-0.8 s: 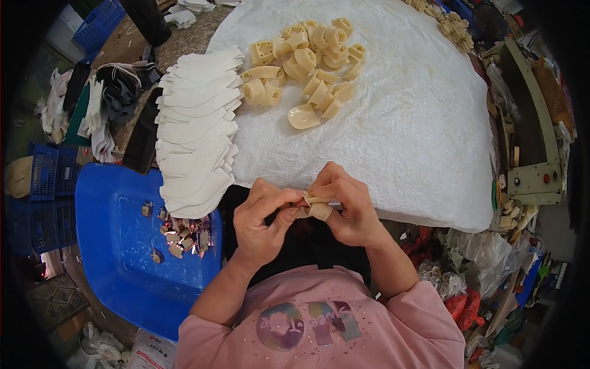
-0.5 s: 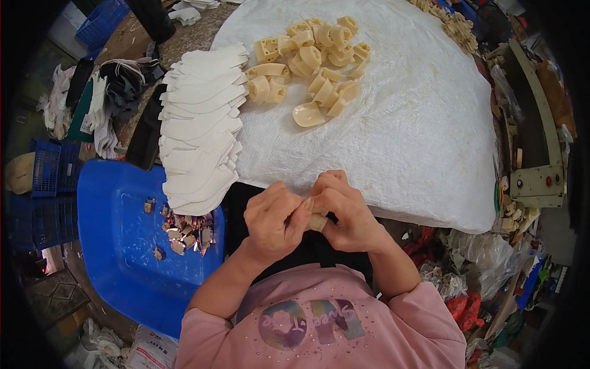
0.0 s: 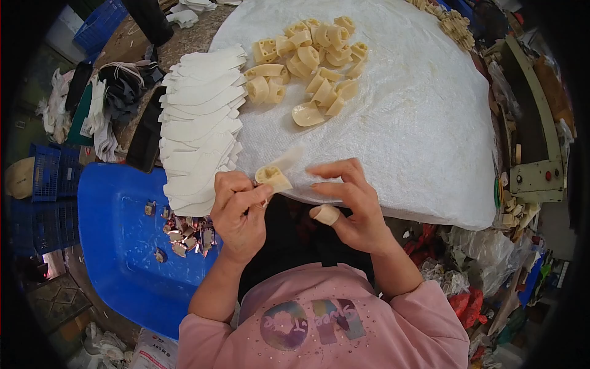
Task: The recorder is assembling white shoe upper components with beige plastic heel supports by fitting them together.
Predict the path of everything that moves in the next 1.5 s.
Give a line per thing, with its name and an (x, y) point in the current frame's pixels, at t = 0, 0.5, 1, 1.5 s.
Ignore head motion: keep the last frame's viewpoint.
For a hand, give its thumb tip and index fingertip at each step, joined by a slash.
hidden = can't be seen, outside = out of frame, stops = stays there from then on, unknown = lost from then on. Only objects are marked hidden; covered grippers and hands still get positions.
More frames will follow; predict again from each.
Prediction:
beige plastic heel support: (274, 178) (322, 208) (314, 207) (323, 213)
left hand: (273, 192)/(272, 193) (309, 221)/(313, 218) (309, 214)/(304, 216) (314, 217)/(311, 216)
right hand: (312, 210)/(315, 189) (350, 203)/(334, 196) (338, 199)/(321, 190) (318, 195)/(308, 179)

